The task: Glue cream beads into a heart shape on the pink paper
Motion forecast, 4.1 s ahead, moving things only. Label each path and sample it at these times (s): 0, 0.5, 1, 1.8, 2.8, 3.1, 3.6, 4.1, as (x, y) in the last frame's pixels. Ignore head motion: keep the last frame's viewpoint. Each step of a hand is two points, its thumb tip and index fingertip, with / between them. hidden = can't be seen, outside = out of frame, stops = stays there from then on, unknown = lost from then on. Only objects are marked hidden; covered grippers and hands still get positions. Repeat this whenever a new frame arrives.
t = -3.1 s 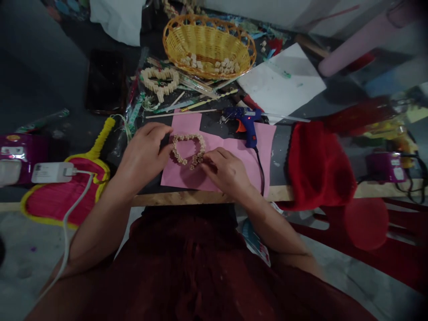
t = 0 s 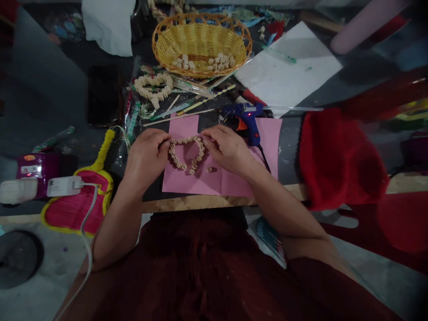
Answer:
left hand: (168, 141)/(174, 141) (171, 144)/(176, 141) (167, 146)/(172, 141) (175, 176)/(177, 172) (162, 168)/(171, 163) (165, 167)/(171, 164) (175, 178)/(182, 175) (175, 179)/(183, 179)
right hand: (204, 140)/(200, 138) (204, 140)/(199, 138) (208, 138)/(201, 135) (207, 172)/(207, 164) (239, 147)/(232, 137) (238, 162)/(232, 157) (199, 173)/(195, 166) (209, 160)/(191, 158)

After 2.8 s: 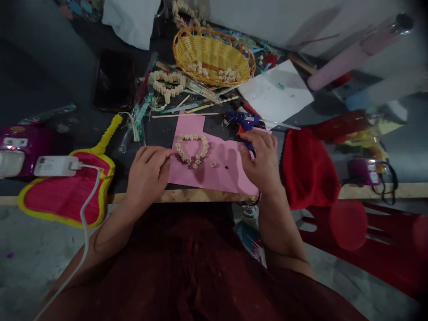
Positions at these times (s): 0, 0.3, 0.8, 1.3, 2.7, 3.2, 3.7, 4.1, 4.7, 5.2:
single cream bead: (195, 166) (195, 166) (195, 166) (195, 166) (195, 168) (197, 175) stops
left hand: (170, 159)/(177, 155) (172, 158)/(177, 157) (179, 170)/(185, 169) (179, 171)/(185, 172) (178, 171)/(185, 171) stops
right hand: (240, 148)/(235, 139) (238, 162)/(233, 156) (202, 168)/(199, 161) (212, 157)/(196, 154) (196, 167)/(193, 167) (198, 169)/(198, 160) (196, 164)/(196, 157) (196, 165)/(197, 157) (197, 166)/(196, 160) (199, 175)/(196, 172)

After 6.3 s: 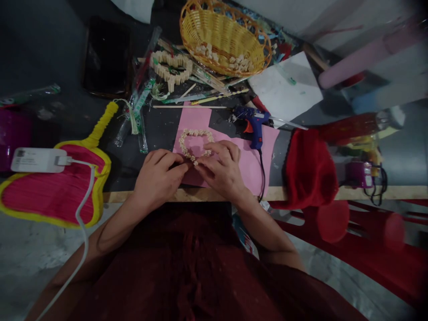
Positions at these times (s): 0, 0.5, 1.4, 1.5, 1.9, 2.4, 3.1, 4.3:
left hand: (181, 168)/(189, 167) (181, 168)/(188, 167) (182, 169)/(190, 167) (183, 170)/(191, 167) (181, 169)/(193, 167) (182, 169)/(194, 166) (183, 168)/(193, 165) (189, 163)/(184, 135)
right hand: (197, 162)/(198, 162) (199, 164)/(196, 162) (207, 164)/(209, 162) (210, 165)/(211, 164) (207, 164)/(205, 165) (207, 164)/(204, 163) (208, 163)/(204, 162) (214, 158)/(217, 157)

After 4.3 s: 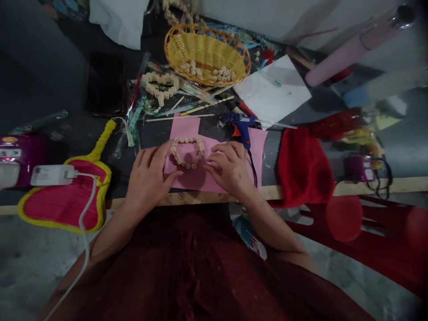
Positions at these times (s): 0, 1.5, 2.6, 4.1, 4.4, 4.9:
left hand: (181, 169)/(174, 144) (186, 169)/(172, 136) (186, 167)/(173, 135) (176, 169)/(162, 137) (179, 172)/(164, 141) (180, 171)/(167, 141)
right hand: (205, 163)/(208, 162) (196, 166)/(199, 162) (194, 167)/(193, 162) (222, 159)/(215, 143) (220, 158)/(211, 144) (217, 159)/(209, 147)

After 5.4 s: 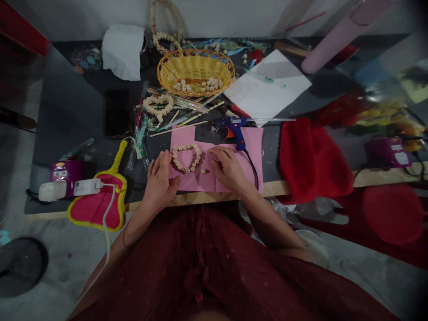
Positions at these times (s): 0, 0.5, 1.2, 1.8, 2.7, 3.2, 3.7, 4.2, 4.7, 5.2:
left hand: (182, 176)/(170, 152) (183, 177)/(170, 152) (127, 171)/(91, 132) (115, 114)/(94, 75) (185, 170)/(180, 131) (186, 171)/(183, 136) (188, 172)/(189, 139) (188, 173)/(188, 139) (185, 172)/(189, 139) (182, 170)/(188, 139)
right hand: (215, 161)/(205, 153) (217, 162)/(206, 152) (233, 159)/(222, 155) (240, 152)/(241, 145) (197, 169)/(193, 162) (194, 169)/(192, 168) (194, 170)/(192, 167) (194, 171)/(192, 168) (188, 176)/(190, 172) (189, 176)/(190, 171)

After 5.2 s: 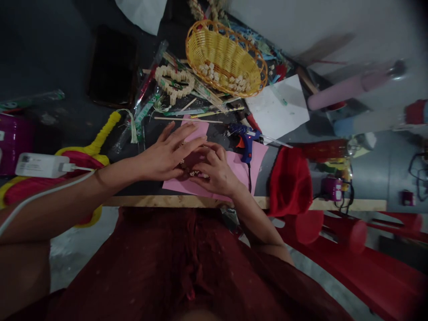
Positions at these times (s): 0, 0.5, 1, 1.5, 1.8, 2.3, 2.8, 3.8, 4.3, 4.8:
blue hot glue gun: (245, 138) (245, 138) (245, 138) (245, 138) (245, 138) (248, 136) (246, 136) (245, 149) (236, 152) (240, 152)
left hand: (183, 167)/(205, 138) (185, 167)/(204, 138) (188, 174)/(204, 139) (192, 175)/(197, 128) (182, 141)/(190, 116) (181, 141)/(183, 138) (185, 141)/(184, 139) (187, 145)/(187, 142) stops
right hand: (190, 176)/(192, 171) (195, 173)/(194, 170) (201, 171)/(199, 165) (206, 179)/(207, 171) (206, 176)/(206, 174) (247, 161)/(250, 155) (243, 148)/(246, 146) (241, 163)/(246, 153) (230, 167)/(235, 155) (234, 164)/(234, 158)

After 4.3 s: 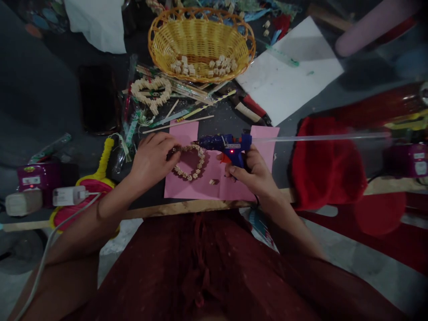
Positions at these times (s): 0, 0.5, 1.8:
blue hot glue gun: (231, 147) (233, 147) (212, 146)
right hand: (225, 167)/(232, 150) (227, 163)/(229, 155) (207, 161)/(210, 147)

